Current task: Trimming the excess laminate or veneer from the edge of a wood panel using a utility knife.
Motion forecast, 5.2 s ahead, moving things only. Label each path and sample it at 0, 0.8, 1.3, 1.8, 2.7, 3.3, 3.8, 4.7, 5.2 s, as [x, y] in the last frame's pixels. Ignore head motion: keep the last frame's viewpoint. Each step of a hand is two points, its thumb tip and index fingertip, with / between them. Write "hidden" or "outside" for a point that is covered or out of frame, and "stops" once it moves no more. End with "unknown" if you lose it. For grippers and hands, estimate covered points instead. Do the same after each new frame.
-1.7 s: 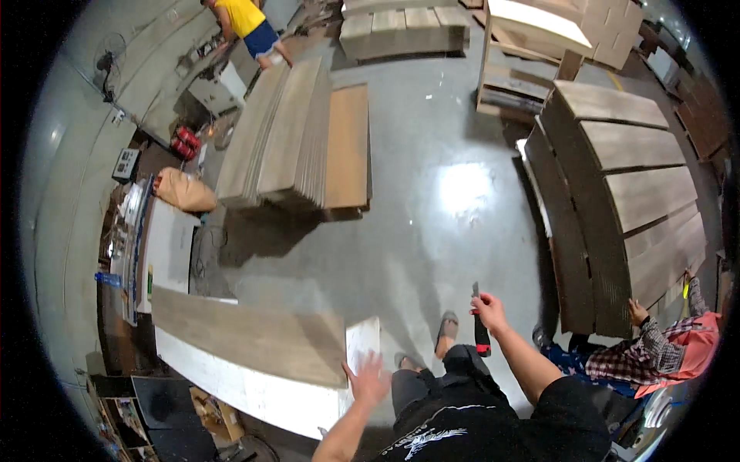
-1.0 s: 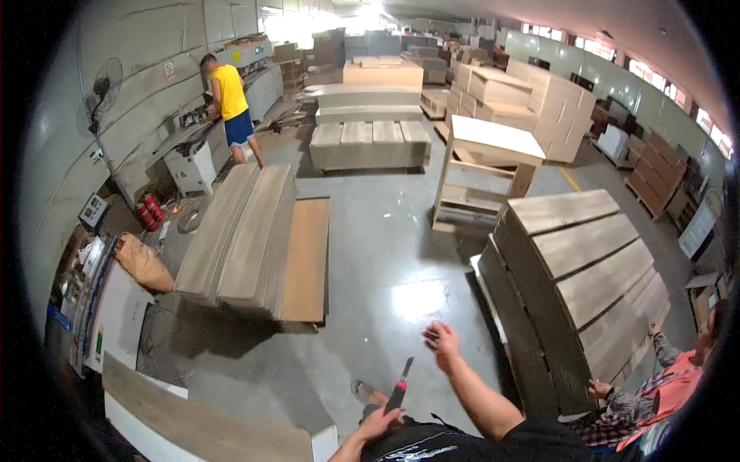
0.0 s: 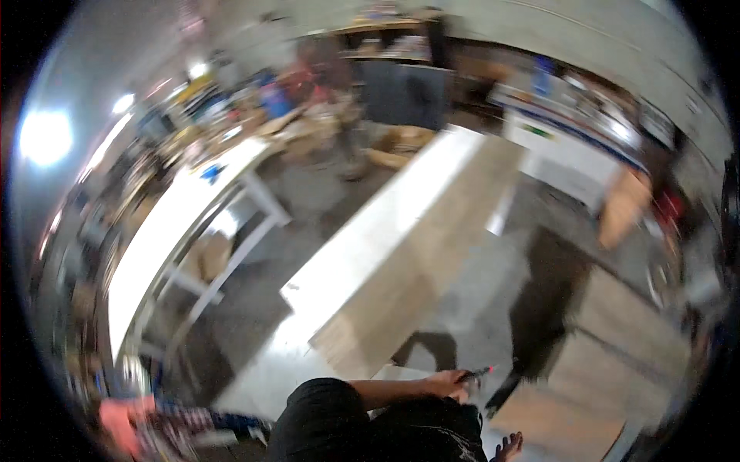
red and black utility knife: [476, 373] [555, 251] [465, 207] [417, 181] [480, 155] [502, 207] [483, 226] [474, 285] [465, 344]
long wood-grain laminate panel: [425, 256] [435, 238] [430, 222] [406, 214] [364, 89] [465, 192] [459, 209] [414, 251] [416, 256]
left hand: [466, 385]/[468, 375] [447, 276]/[444, 248] [439, 261]/[436, 240] [423, 244]/[410, 246] [418, 219]/[409, 215] [383, 262]/[378, 278] [377, 251]/[371, 272] [348, 297]/[333, 282] [339, 304]/[328, 288]
right hand: [524, 432]/[516, 431] [541, 252]/[543, 256] [463, 205]/[456, 191] [419, 188]/[424, 180] [470, 154]/[462, 159] [498, 187]/[492, 197] [482, 208]/[479, 218] [465, 274]/[466, 281] [462, 336]/[464, 335]

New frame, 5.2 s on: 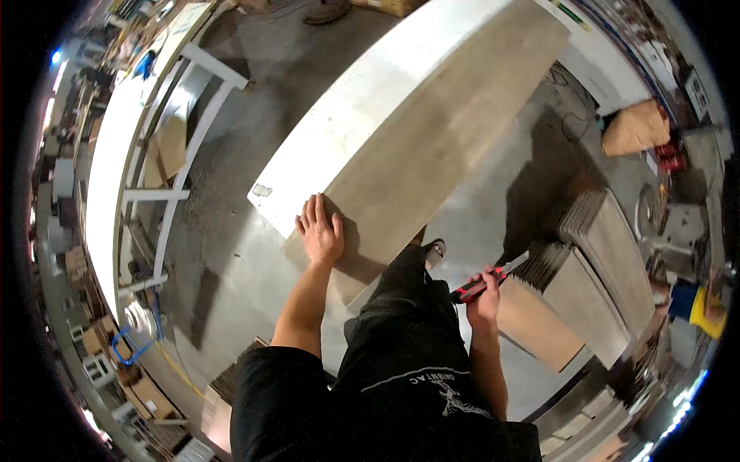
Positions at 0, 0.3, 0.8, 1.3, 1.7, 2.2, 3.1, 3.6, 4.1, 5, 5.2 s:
red and black utility knife: [488, 280] [470, 289] [370, 297] [368, 305] [357, 312] [343, 318] [388, 271] [365, 311] [396, 264] [518, 122] [534, 101]
long wood-grain laminate panel: [434, 144] [430, 140] [402, 177] [417, 162] [400, 177] [389, 191] [387, 189] [390, 193] [394, 183] [444, 135] [456, 123]
left hand: [335, 215]/[318, 194] [335, 215]/[318, 195] [337, 227]/[331, 201] [330, 236]/[327, 212] [329, 227]/[326, 204] [328, 229]/[324, 208] [326, 230]/[324, 207] [329, 231]/[327, 208] [325, 233]/[324, 209] [320, 242]/[317, 218] [322, 241]/[316, 218]
right hand: [487, 270]/[487, 265] [461, 285]/[468, 277] [354, 295]/[363, 296] [358, 298]/[364, 299] [357, 315]/[361, 308] [339, 321]/[350, 322] [376, 274]/[388, 271] [360, 310]/[367, 307] [390, 264]/[401, 262] [514, 121]/[520, 128] [534, 99]/[538, 107]

